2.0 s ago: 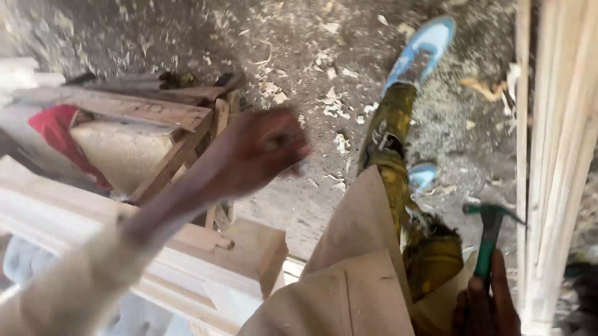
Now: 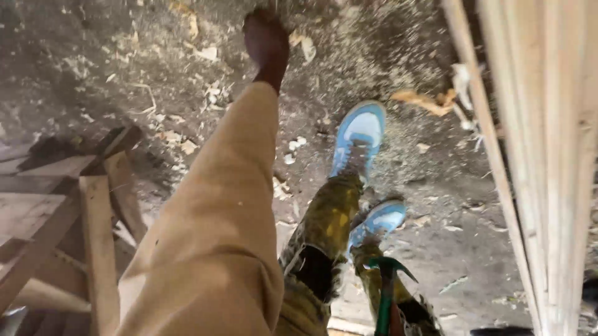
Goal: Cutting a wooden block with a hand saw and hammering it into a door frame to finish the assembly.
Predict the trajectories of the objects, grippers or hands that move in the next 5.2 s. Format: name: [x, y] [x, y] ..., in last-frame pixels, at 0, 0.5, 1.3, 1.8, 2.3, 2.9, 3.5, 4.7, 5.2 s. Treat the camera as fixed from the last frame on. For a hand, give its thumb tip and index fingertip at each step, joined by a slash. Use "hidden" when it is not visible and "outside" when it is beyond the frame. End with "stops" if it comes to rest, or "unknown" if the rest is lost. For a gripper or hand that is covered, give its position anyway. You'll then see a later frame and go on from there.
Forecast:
left hand: [268, 21]/[273, 21] [321, 80]/[328, 84] outside outside outside outside outside outside outside

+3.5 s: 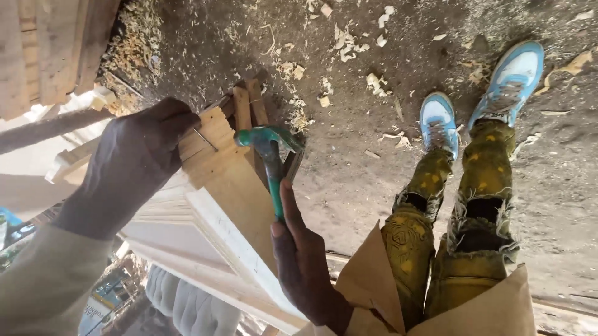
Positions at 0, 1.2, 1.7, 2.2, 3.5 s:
green claw hammer: [275, 170] [252, 167] [283, 166] [260, 202] [413, 205]
thin metal nail: [206, 140] [200, 156] [202, 153] [199, 169] hidden
left hand: [179, 139]/[194, 136] [165, 167]/[176, 174] [171, 173]/[174, 173] [170, 146]/[195, 150] [118, 154]/[125, 147]
right hand: [276, 230]/[285, 186] [268, 225]/[270, 178] [288, 221]/[291, 174] [268, 256]/[274, 210] [412, 260]/[420, 213]

